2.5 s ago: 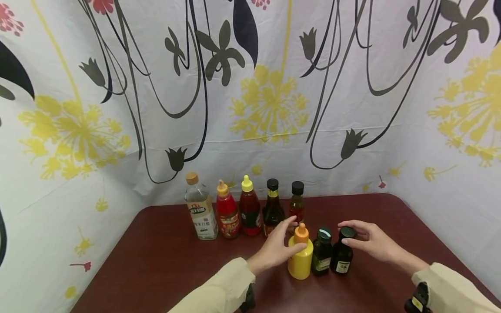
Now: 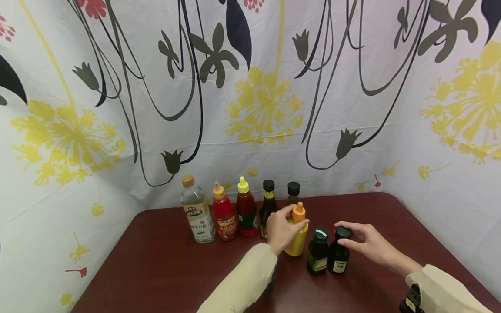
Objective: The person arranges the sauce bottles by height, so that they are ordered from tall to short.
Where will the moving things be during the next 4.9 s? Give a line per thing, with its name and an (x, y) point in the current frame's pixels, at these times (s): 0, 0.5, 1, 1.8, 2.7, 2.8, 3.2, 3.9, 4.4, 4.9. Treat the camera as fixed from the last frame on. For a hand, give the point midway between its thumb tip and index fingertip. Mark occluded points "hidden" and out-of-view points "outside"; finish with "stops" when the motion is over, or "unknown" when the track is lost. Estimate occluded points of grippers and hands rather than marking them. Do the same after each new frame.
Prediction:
yellow squeeze bottle with orange cap: (296, 234) (311, 225) (319, 222) (318, 217) (319, 214) (320, 214) (319, 214) (317, 206) stops
left hand: (309, 212) (322, 206) (329, 207) (327, 204) (325, 198) (326, 198) (325, 194) (321, 206) (329, 229) (331, 236)

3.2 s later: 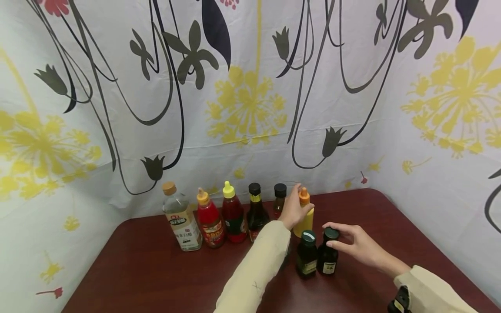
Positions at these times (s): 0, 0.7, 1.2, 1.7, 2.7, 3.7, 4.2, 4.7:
small dark green bottle with shiny green cap: (307, 256) (307, 256) (307, 256) (308, 256) (303, 246) (314, 229) (323, 220) (324, 218)
left hand: (312, 194) (308, 207) (316, 231) (319, 237) (313, 228) (326, 212) (334, 207) (334, 205)

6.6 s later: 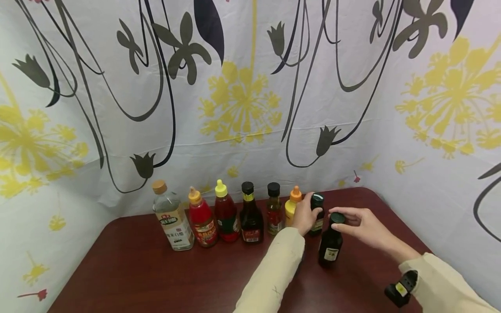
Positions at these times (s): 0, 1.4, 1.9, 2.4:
small black bottle with white label: (331, 242) (332, 217) stops
left hand: (324, 201) (324, 201) (323, 198) (325, 190)
right hand: (335, 218) (336, 195) (336, 193) (337, 183)

